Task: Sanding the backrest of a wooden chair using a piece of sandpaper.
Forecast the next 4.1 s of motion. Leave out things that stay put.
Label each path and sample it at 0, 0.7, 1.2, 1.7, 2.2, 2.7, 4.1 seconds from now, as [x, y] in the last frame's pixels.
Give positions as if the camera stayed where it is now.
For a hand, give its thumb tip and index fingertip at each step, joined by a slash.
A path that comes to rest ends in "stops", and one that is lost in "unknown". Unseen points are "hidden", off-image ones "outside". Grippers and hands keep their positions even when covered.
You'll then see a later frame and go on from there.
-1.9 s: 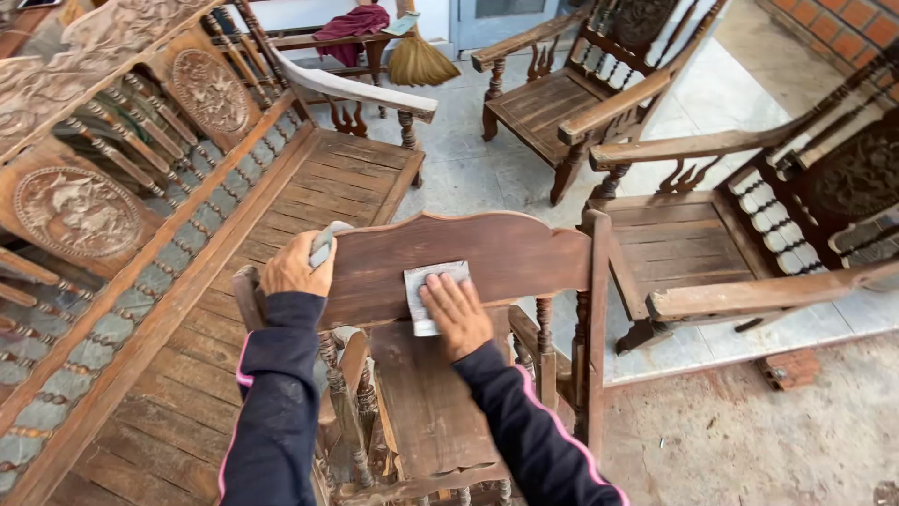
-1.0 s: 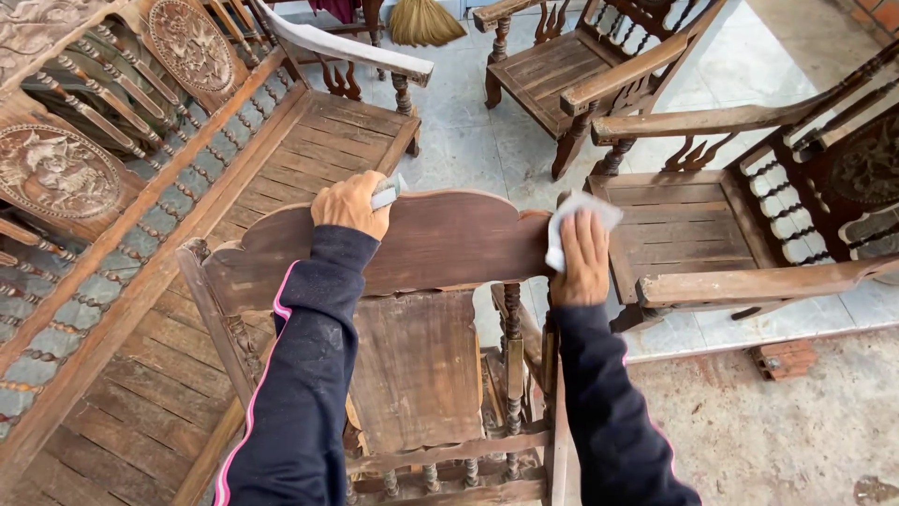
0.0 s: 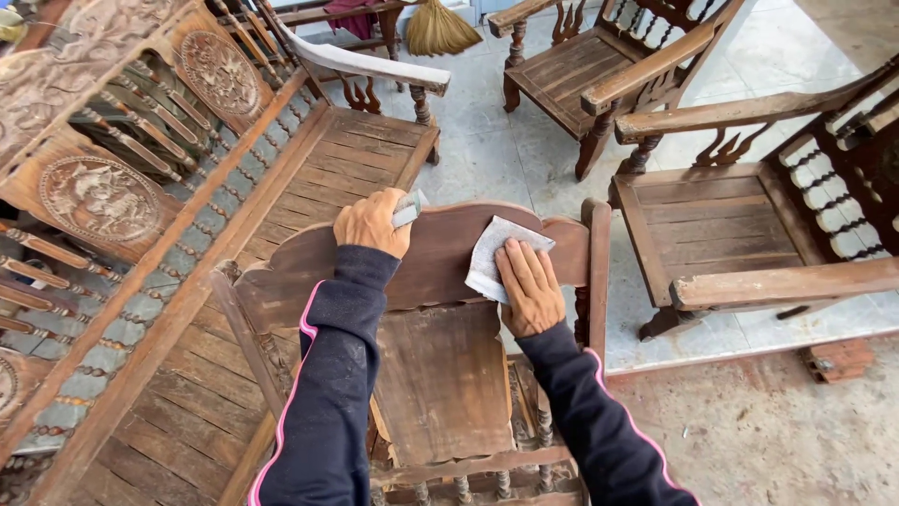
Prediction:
flat grey-white sandpaper sheet: [507, 257] [514, 279] [557, 279] [517, 277] [534, 262] [554, 274] [542, 262]
curled grey-white sandpaper piece: [407, 209] [409, 210] [405, 211] [404, 215] [404, 216] [405, 216] [212, 212]
left hand: [409, 210]/[402, 199] [409, 212]/[400, 200] [408, 214]/[399, 202] [406, 217]/[396, 204] [405, 219]/[397, 206] [406, 220]/[395, 206] [207, 219]/[194, 205]
right hand: [511, 287]/[503, 250] [528, 298]/[536, 262] [542, 307]/[562, 268] [512, 294]/[505, 263] [528, 273]/[553, 243] [526, 294]/[536, 263] [526, 285]/[541, 251]

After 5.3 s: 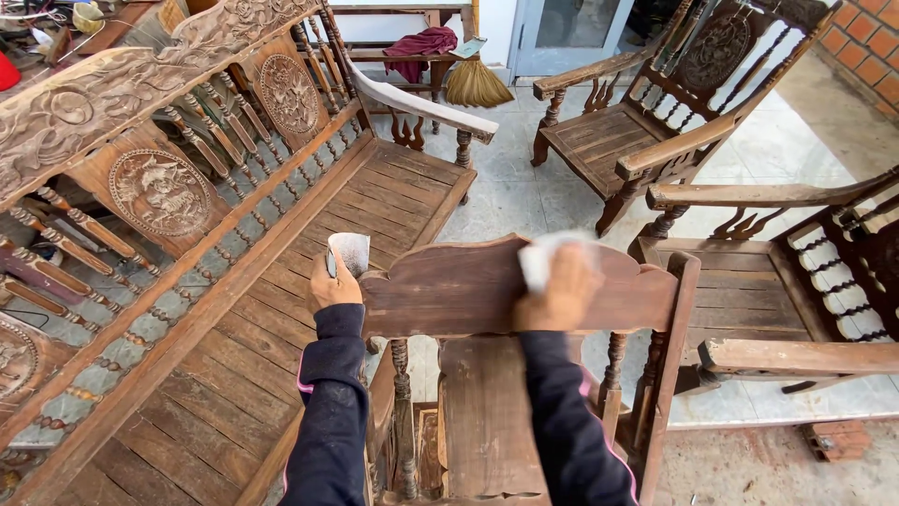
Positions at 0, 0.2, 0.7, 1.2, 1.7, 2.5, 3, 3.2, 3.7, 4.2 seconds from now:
flat grey-white sandpaper sheet: [555, 261] [526, 260] [461, 291] [435, 302] [522, 271] [525, 311] [510, 331] [614, 331] [631, 326] [596, 284]
right hand: [546, 286]/[555, 249] [537, 283]/[526, 246] [478, 308]/[462, 277] [464, 318]/[457, 281] [511, 305]/[524, 258] [532, 338]/[524, 302] [523, 350]/[510, 320] [596, 348]/[604, 315] [601, 336]/[618, 306] [602, 304]/[592, 273]

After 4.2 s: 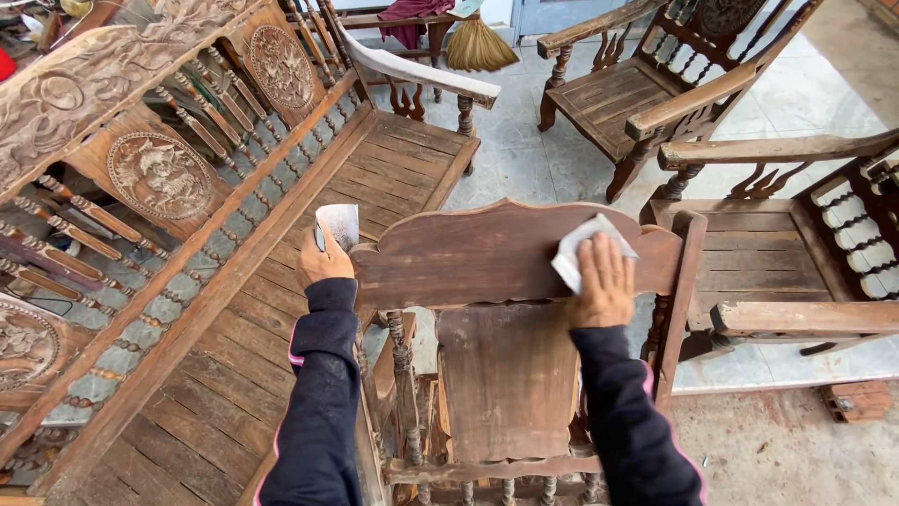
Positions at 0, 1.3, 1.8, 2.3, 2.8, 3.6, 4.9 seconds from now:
flat grey-white sandpaper sheet: [591, 252] [814, 462] [600, 253] [502, 229] [602, 256] [513, 241] [505, 244]
curled grey-white sandpaper piece: [336, 226] outside [358, 206] [375, 235] stops
left hand: [324, 224]/[322, 230] outside [340, 223]/[336, 204] [376, 235]/[371, 229] stops
right hand: [598, 272]/[587, 240] [696, 434]/[689, 406] [591, 284]/[589, 243] [506, 251]/[499, 219] [570, 273]/[586, 237] [528, 264]/[520, 223] [525, 264]/[500, 230]

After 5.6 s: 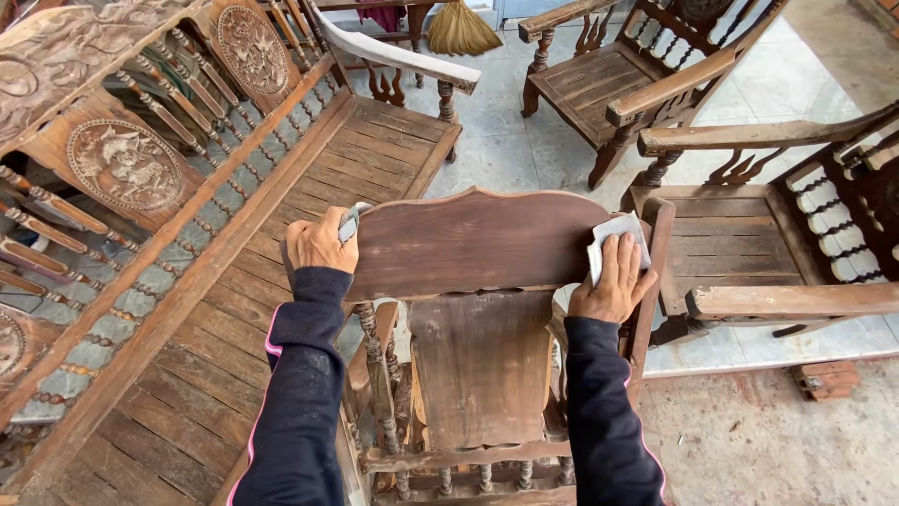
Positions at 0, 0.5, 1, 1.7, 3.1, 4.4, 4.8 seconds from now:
flat grey-white sandpaper sheet: [618, 247] [581, 280] [675, 322] [673, 315] [608, 280] [624, 246] [590, 251]
curled grey-white sandpaper piece: [351, 222] [345, 225] [529, 277] [623, 257] [546, 183] stops
left hand: [351, 220]/[346, 214] [347, 225]/[341, 215] [533, 309]/[548, 265] [598, 272]/[634, 264] [538, 185]/[531, 175] [530, 194]/[523, 182] [531, 191]/[522, 182]
right hand: [587, 274]/[594, 237] [564, 312]/[573, 270] [669, 327]/[654, 330] [670, 321]/[652, 328] [590, 314]/[617, 275] [595, 255]/[629, 231] [564, 273]/[593, 240]

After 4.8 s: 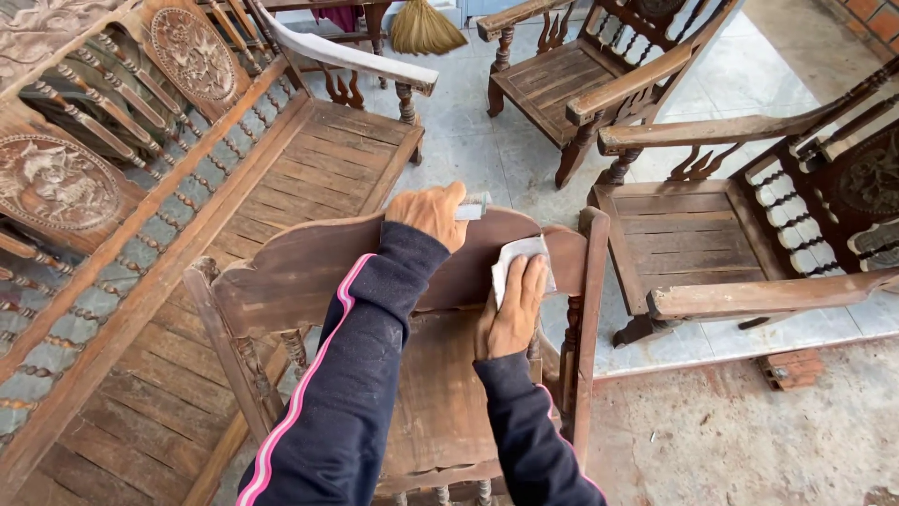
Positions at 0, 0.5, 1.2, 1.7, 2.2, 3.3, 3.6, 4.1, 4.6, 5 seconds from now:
flat grey-white sandpaper sheet: [523, 268] [564, 278] [564, 245] [563, 240] [549, 256] [561, 269] [563, 285] [569, 229] [569, 234] [602, 354]
right hand: [499, 291]/[524, 258] [542, 297]/[568, 271] [543, 263]/[570, 236] [540, 260]/[567, 230] [534, 280]/[554, 248] [548, 290]/[562, 265] [551, 303]/[565, 277] [550, 251]/[568, 218] [555, 256]/[571, 225] [580, 382]/[601, 356]

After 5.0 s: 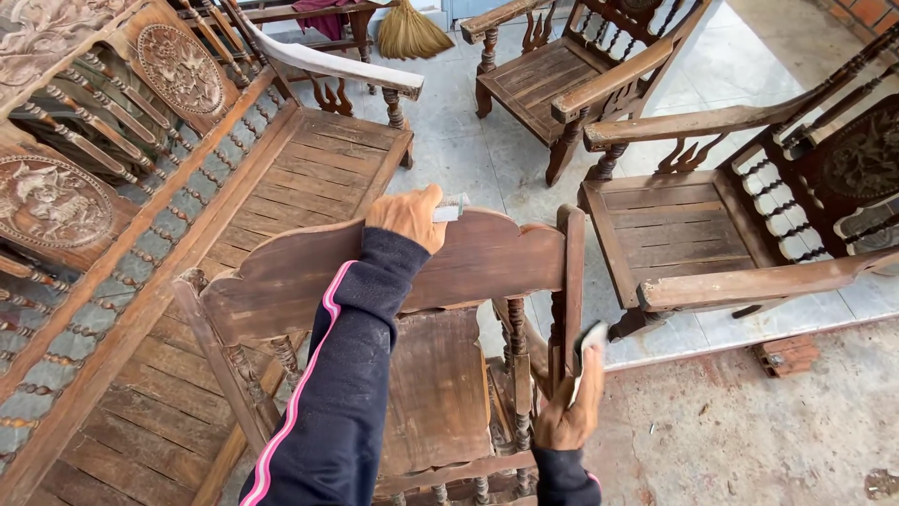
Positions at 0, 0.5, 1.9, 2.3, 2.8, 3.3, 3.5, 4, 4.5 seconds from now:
flat grey-white sandpaper sheet: [590, 347] [573, 256] [543, 255] [499, 288] [542, 281] [547, 286] [554, 285] [395, 301] [410, 316]
curled grey-white sandpaper piece: [449, 209] [450, 209] [454, 210] [455, 206] [456, 206] [253, 152] [186, 260] [314, 211] [318, 213]
left hand: [441, 209]/[428, 205] [442, 211]/[429, 209] [445, 209]/[433, 204] [445, 212]/[434, 202] [447, 211]/[435, 203] [238, 171]/[233, 163] [162, 269]/[176, 275] [296, 208]/[286, 223] [301, 219]/[286, 225]
right hand: [569, 376]/[588, 349] [571, 283]/[582, 244] [525, 276]/[545, 245] [492, 305]/[512, 277] [520, 309]/[542, 274] [531, 303]/[543, 275] [528, 303]/[548, 275] [408, 327]/[396, 289] [438, 326]/[430, 303]

